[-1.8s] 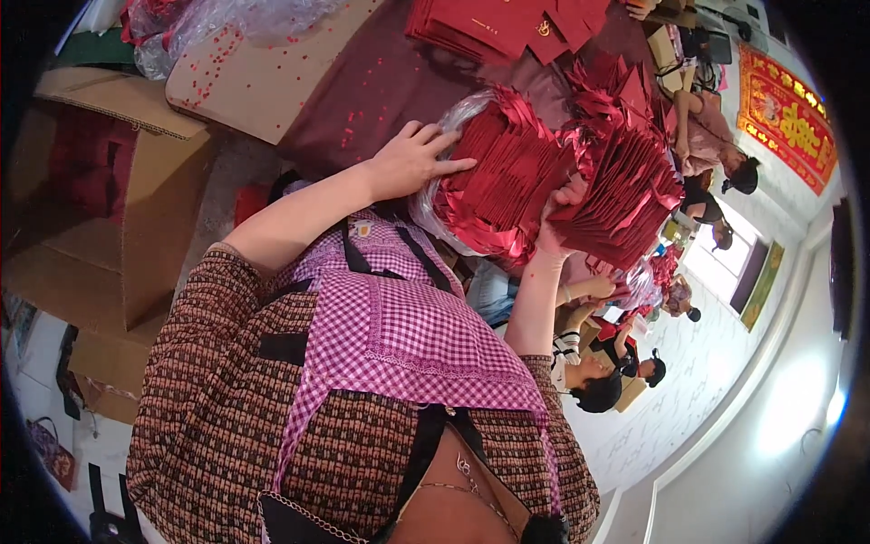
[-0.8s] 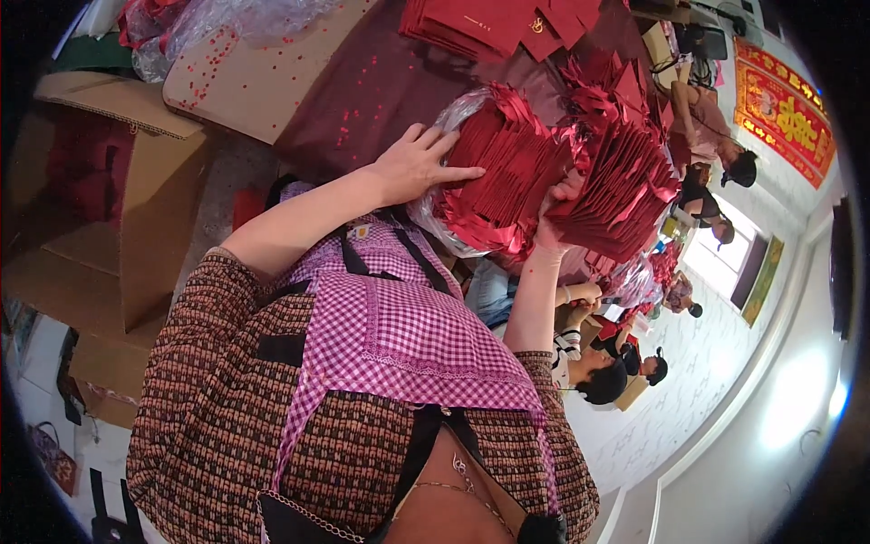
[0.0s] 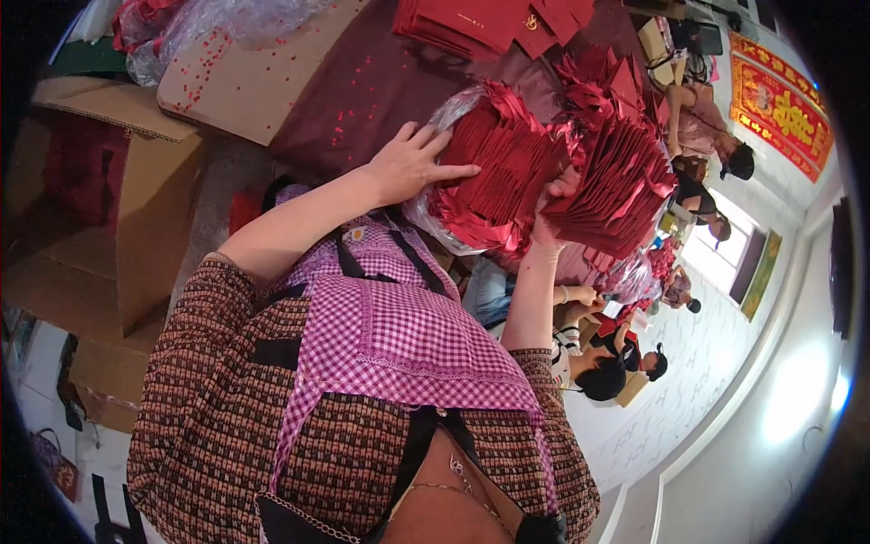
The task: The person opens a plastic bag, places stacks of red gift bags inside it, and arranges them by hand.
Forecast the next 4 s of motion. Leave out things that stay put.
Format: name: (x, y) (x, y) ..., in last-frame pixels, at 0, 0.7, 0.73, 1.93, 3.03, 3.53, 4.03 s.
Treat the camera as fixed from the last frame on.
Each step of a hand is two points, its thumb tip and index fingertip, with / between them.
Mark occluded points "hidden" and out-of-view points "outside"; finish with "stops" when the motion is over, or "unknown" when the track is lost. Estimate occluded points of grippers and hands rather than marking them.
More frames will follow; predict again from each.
clear plastic bag: (427, 180) (418, 172) (416, 172) (424, 157) (420, 159) (427, 153) (429, 151)
left hand: (434, 170)/(479, 169) (411, 156)/(431, 145) (411, 158)/(431, 148) (435, 102)/(463, 86) (431, 105)/(464, 94) (417, 185)/(447, 168) (414, 187)/(450, 168)

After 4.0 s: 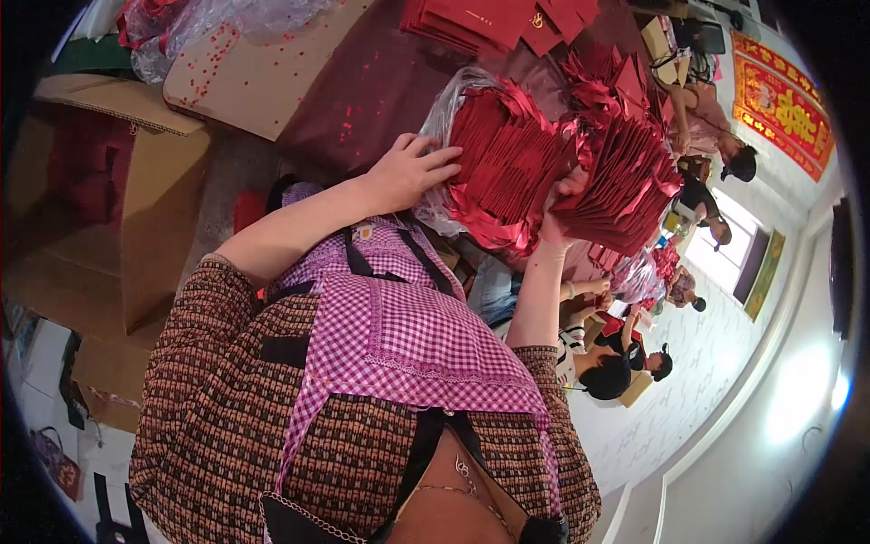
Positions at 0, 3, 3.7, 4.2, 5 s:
stack of red gift bags: (617, 185) (607, 225) (612, 202) (611, 195) (615, 190)
clear plastic bag: (438, 150) (455, 139) (450, 143) (440, 148) (433, 153)
left hand: (423, 186)/(459, 167) (455, 116)/(469, 107) (434, 156)/(448, 139) (426, 165)/(450, 142) (420, 154)/(449, 137)
right hand: (602, 196)/(594, 179) (580, 204)/(580, 205) (589, 204)/(587, 187) stops

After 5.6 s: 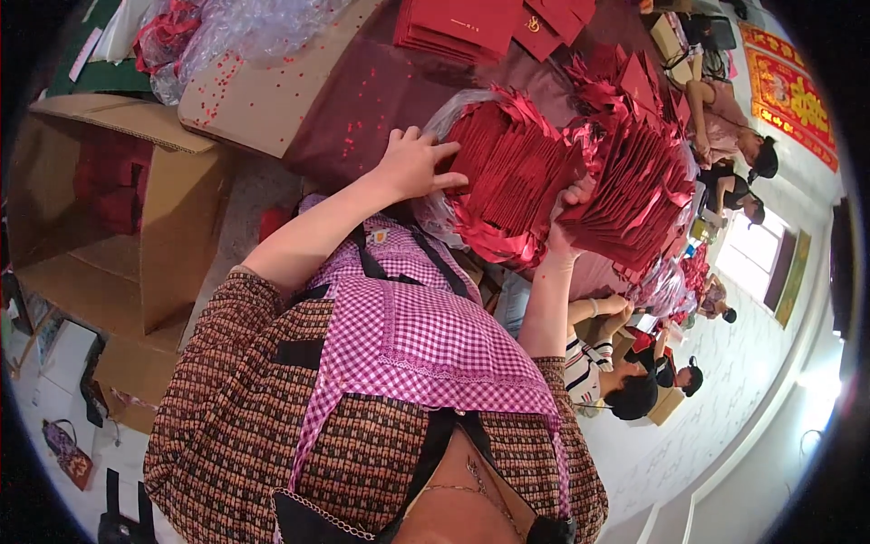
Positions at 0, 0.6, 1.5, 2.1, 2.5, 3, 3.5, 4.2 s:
stack of red gift bags: (627, 197) (626, 200) (626, 201) (625, 202) (626, 202) (628, 202) (628, 198) (597, 176)
clear plastic bag: (436, 163) (436, 164) (446, 127) stops
left hand: (460, 183)/(454, 147) (462, 183)/(457, 142) (463, 184)/(478, 145) (463, 185)/(482, 151) (464, 185)/(487, 155) (462, 189)/(492, 177) (460, 187)/(494, 179) (523, 232)/(557, 227)

